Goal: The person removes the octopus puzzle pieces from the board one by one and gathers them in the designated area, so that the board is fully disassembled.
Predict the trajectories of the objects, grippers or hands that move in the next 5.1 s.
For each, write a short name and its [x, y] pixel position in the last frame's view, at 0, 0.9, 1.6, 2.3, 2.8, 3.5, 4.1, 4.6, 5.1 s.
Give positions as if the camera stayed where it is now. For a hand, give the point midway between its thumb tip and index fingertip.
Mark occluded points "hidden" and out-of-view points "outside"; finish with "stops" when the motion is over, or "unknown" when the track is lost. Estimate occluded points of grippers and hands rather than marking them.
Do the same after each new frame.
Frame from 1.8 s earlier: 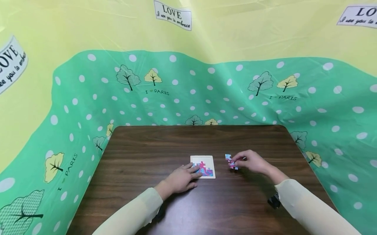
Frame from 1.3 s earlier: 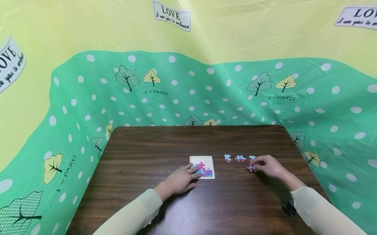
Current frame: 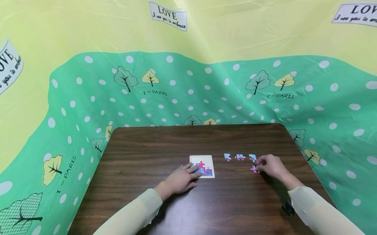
bright pink four-tab puzzle piece: [201, 166] [201, 166] [201, 166] [201, 166] [201, 165] [201, 165] [204, 161] [221, 159] [240, 162]
right hand: [264, 168] [263, 168] [226, 159] [208, 164] [206, 166] [207, 165] [209, 162] [227, 158] [247, 162]

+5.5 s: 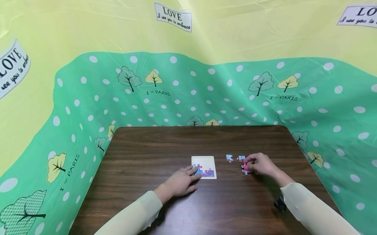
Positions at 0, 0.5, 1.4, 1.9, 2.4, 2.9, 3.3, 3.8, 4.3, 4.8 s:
right hand: [253, 166] [252, 167] [252, 167] [251, 166] [222, 162] [206, 166] stops

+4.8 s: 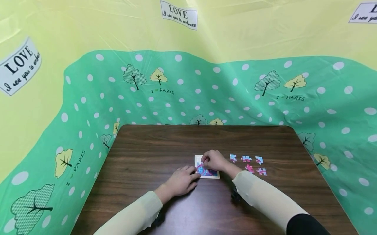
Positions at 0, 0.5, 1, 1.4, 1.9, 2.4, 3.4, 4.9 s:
blue and pink edge puzzle piece: [201, 164] [204, 162] [218, 161] [229, 167] [236, 169] [237, 170] hidden hidden
right hand: [210, 165] [212, 162] [227, 161] [238, 165] [245, 169] [245, 169] [231, 168] [219, 173]

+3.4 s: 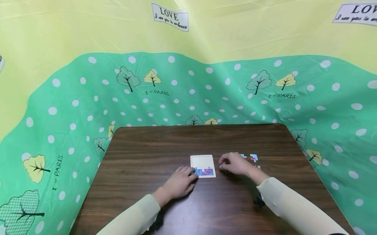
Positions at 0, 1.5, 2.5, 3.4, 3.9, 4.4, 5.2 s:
purple corner puzzle piece: [209, 172] [209, 171] [210, 171] [212, 168] [236, 168] [256, 176] [260, 182]
right hand: [226, 167] [214, 172] [214, 170] [219, 167] [244, 166] [263, 173] [268, 179]

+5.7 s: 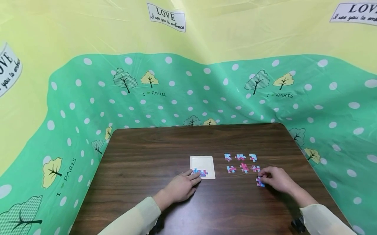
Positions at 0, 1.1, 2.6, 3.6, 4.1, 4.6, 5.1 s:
right hand: [267, 180] [267, 178] [208, 174] [208, 174] [209, 173] [208, 172] [211, 171]

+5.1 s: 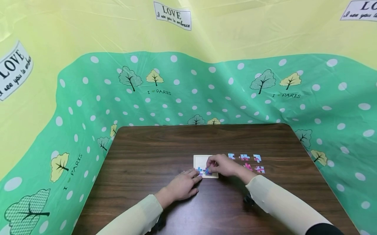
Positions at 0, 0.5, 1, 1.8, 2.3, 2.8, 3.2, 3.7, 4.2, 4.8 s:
blue and purple edge puzzle piece: [208, 171] [225, 172] [242, 174] [251, 181] [251, 182] [251, 182] [250, 182] [250, 182] hidden hidden
right hand: [215, 170] [232, 170] [251, 173] [259, 181] [258, 181] [258, 182] [250, 173] [221, 170] [206, 170] [206, 170]

